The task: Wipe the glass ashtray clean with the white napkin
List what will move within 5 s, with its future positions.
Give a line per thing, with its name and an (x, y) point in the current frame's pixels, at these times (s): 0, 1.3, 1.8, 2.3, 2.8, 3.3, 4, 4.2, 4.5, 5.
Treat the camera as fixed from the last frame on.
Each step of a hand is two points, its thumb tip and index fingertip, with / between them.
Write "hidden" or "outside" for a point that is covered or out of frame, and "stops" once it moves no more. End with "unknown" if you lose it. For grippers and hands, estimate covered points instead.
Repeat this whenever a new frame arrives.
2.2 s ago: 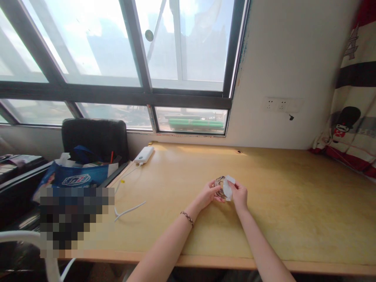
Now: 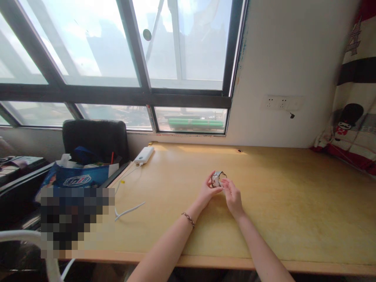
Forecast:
glass ashtray: (219, 181) (220, 180) (219, 181) (220, 184) (221, 187) (223, 186) (227, 183) (225, 183) (226, 181) (230, 180)
white napkin: (219, 179) (218, 180) (217, 181) (217, 184) (221, 189) (236, 187) (225, 182) (224, 182) (225, 180) (222, 174)
left hand: (223, 189)/(215, 172) (223, 189)/(217, 172) (221, 186)/(216, 173) (220, 185)/(220, 177) (220, 184)/(223, 181) (222, 188)/(222, 181) (228, 194)/(228, 182) (227, 195)/(228, 181) (227, 192)/(223, 175) (224, 188)/(222, 175)
right hand: (226, 185)/(222, 180) (222, 186)/(219, 177) (224, 185)/(219, 188) (222, 188)/(216, 183) (227, 185)/(222, 192) (245, 181)/(239, 180) (232, 180)/(227, 178) (231, 179)/(228, 179) (236, 181)/(235, 180) (236, 179)/(232, 177)

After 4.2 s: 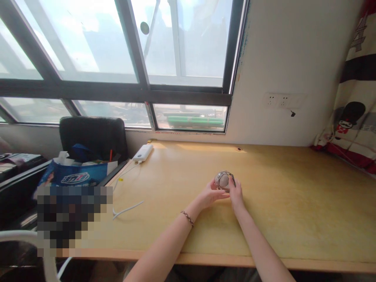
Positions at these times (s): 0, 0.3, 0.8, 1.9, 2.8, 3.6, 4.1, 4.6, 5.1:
glass ashtray: (224, 181) (226, 179) (230, 178) (235, 183) (216, 179) (218, 181) (221, 176) (223, 175) (217, 177)
white napkin: (223, 180) (224, 178) (221, 173) (223, 185) (215, 180) (212, 180) (213, 184) (221, 180) (217, 183)
left hand: (226, 193)/(227, 179) (226, 191)/(222, 173) (223, 186)/(221, 174) (227, 187)/(226, 189) (209, 176)/(215, 176) (209, 175)/(212, 184) (211, 176)/(217, 184) (220, 183)/(221, 187) (217, 183)/(218, 181)
right hand: (230, 178)/(227, 177) (236, 179)/(234, 179) (235, 177)/(231, 175) (243, 180)/(243, 188) (224, 182)/(220, 178) (227, 181)/(223, 181) (222, 185)/(221, 182) (221, 185)/(219, 183) (218, 188)/(214, 183)

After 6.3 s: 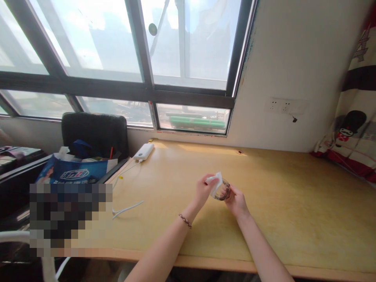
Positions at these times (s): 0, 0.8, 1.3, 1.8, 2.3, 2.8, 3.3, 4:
glass ashtray: hidden (227, 181) (225, 182) (226, 183) (219, 182) (218, 191) (223, 186) (231, 181)
white napkin: (216, 183) (219, 187) (231, 193) (219, 188) (225, 186) (214, 182) (213, 180) (229, 196)
left hand: (218, 180)/(217, 179) (221, 186)/(218, 183) (227, 197)/(229, 196) (218, 184)/(217, 185) (221, 190)/(225, 184) (214, 178)/(216, 180) (218, 181)/(220, 181) (225, 192)/(223, 191)

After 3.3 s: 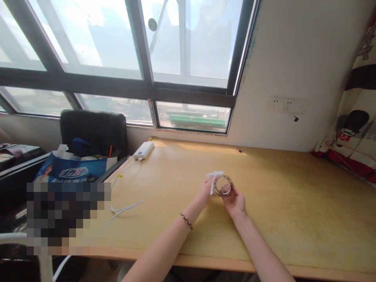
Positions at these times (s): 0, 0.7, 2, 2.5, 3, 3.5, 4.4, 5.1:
glass ashtray: (223, 186) (231, 181) (222, 191) (227, 183) (222, 182) (220, 178) (227, 181) (225, 183)
white napkin: (213, 179) (229, 196) (211, 182) (218, 192) (221, 192) (222, 187) (216, 175) (218, 170)
left hand: (219, 180)/(220, 180) (226, 192)/(224, 190) (216, 178)/(218, 181) (225, 189)/(224, 192) (216, 178)/(221, 182) (219, 179)/(221, 177) (219, 181)/(222, 178) (220, 183)/(223, 176)
right hand: (232, 185)/(231, 187) (239, 182)/(237, 183) (232, 185)/(227, 184) (237, 182)/(234, 183) (226, 186)/(222, 186) (230, 182)/(232, 174) (233, 181)/(231, 178) (230, 182)/(229, 177)

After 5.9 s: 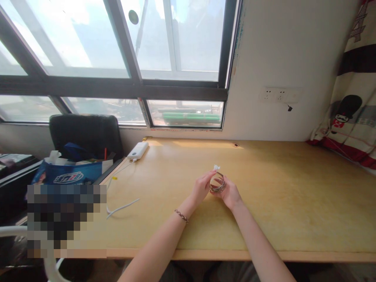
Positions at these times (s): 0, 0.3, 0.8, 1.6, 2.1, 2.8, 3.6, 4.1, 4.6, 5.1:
glass ashtray: (217, 183) (217, 185) (221, 180) (223, 177) (226, 177) (220, 177) (216, 178) (213, 176) (217, 178) (237, 168)
white napkin: (216, 168) (215, 170) (221, 179) (226, 177) (219, 173) (211, 180) (211, 185) (207, 183) (211, 182) (218, 181)
left hand: (211, 179)/(217, 174) (213, 183)/(221, 178) (218, 189)/(227, 187) (220, 192)/(231, 190) (216, 185)/(224, 182) (211, 174)/(216, 174) (209, 175)/(213, 176) (206, 173)/(209, 174) (209, 174)/(213, 176) (215, 176)/(220, 177)
right hand: (224, 176)/(220, 177) (223, 177)/(218, 175) (228, 177)/(223, 175) (231, 176)/(227, 175) (233, 175)/(229, 173) (231, 174)/(226, 171) unknown

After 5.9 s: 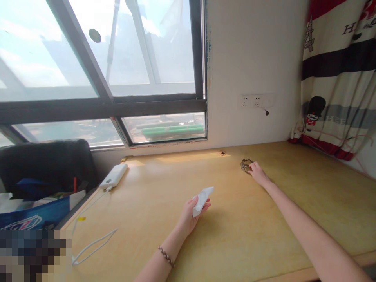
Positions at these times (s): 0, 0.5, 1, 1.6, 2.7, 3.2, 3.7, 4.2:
left hand: (199, 197)/(205, 197) (191, 193)/(202, 194) (202, 205)/(199, 192) (198, 199)/(202, 200) (195, 197)/(200, 197) (196, 204)/(198, 202) (194, 204)/(194, 205) (198, 200)/(196, 193)
right hand: (249, 171)/(249, 168) (241, 175)/(242, 166) (202, 205)/(206, 193) (217, 193)/(218, 192) (213, 199)/(214, 201) (214, 200)/(213, 200) (218, 199)/(218, 204) (210, 199)/(216, 199)

